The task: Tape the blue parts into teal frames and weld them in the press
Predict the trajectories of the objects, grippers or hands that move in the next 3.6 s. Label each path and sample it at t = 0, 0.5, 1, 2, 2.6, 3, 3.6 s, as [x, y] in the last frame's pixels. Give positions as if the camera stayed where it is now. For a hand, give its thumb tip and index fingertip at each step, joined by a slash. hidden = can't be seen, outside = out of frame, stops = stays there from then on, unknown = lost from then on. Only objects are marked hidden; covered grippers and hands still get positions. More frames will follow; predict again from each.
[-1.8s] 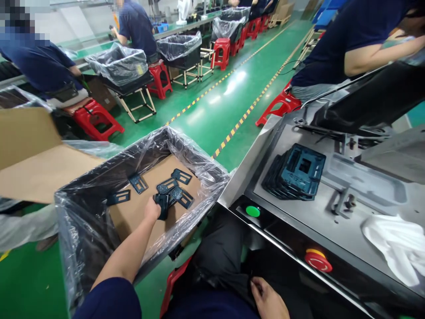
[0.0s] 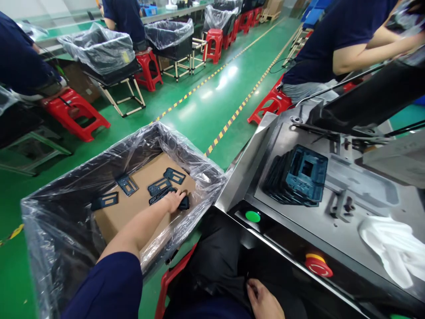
stack of teal plastic frames: [180, 201] [181, 200] [184, 202] [166, 207] [169, 218] [171, 219] [175, 217]
left hand: [181, 208]/[186, 194] [185, 201]/[184, 197] [189, 198]/[187, 194] [167, 209]/[164, 204] [168, 223]/[167, 215] [172, 222]/[172, 213] [178, 221]/[177, 210]

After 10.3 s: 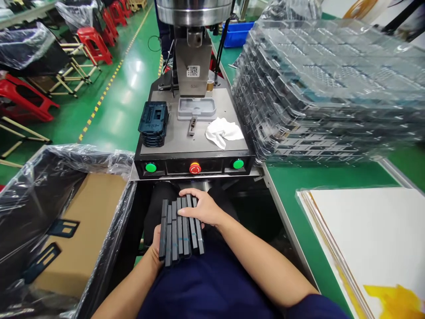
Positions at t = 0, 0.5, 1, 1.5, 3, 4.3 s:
stack of teal plastic frames: [181, 230] [184, 232] [188, 231] [186, 230] [174, 231] [172, 234]
right hand: [179, 213]/[179, 194] [187, 215]/[184, 197] [191, 218]/[186, 199] [193, 198]/[186, 200] [180, 261]/[192, 199] [183, 245]/[173, 209]

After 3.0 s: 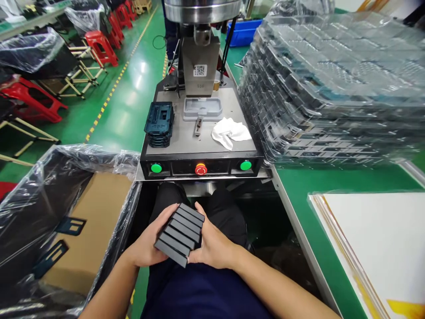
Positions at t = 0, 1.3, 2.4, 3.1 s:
left hand: [169, 255]/[172, 209] [168, 250]/[174, 218] [164, 248]/[155, 216] [180, 250]/[175, 215]
right hand: [186, 265]/[198, 201] [188, 248]/[178, 211] [190, 250]/[182, 209] [191, 248]/[185, 211]

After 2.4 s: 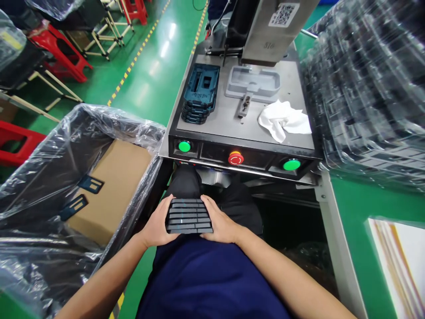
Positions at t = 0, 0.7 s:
stack of teal plastic frames: [189, 216] [201, 221]
left hand: [179, 229]/[174, 196] [199, 237]/[201, 202]

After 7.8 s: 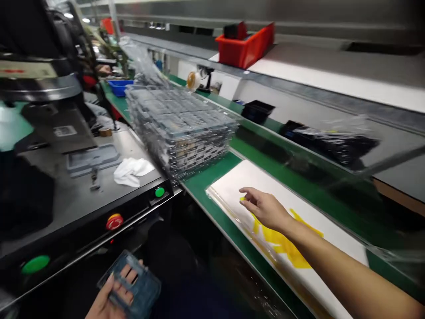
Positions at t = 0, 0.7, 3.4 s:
single teal plastic frame: hidden [119, 300] [90, 155]
yellow tape strip: [244, 201] [120, 269] [89, 158]
right hand: [242, 203]/[239, 199] [133, 250]/[139, 249] [98, 156]/[95, 150]

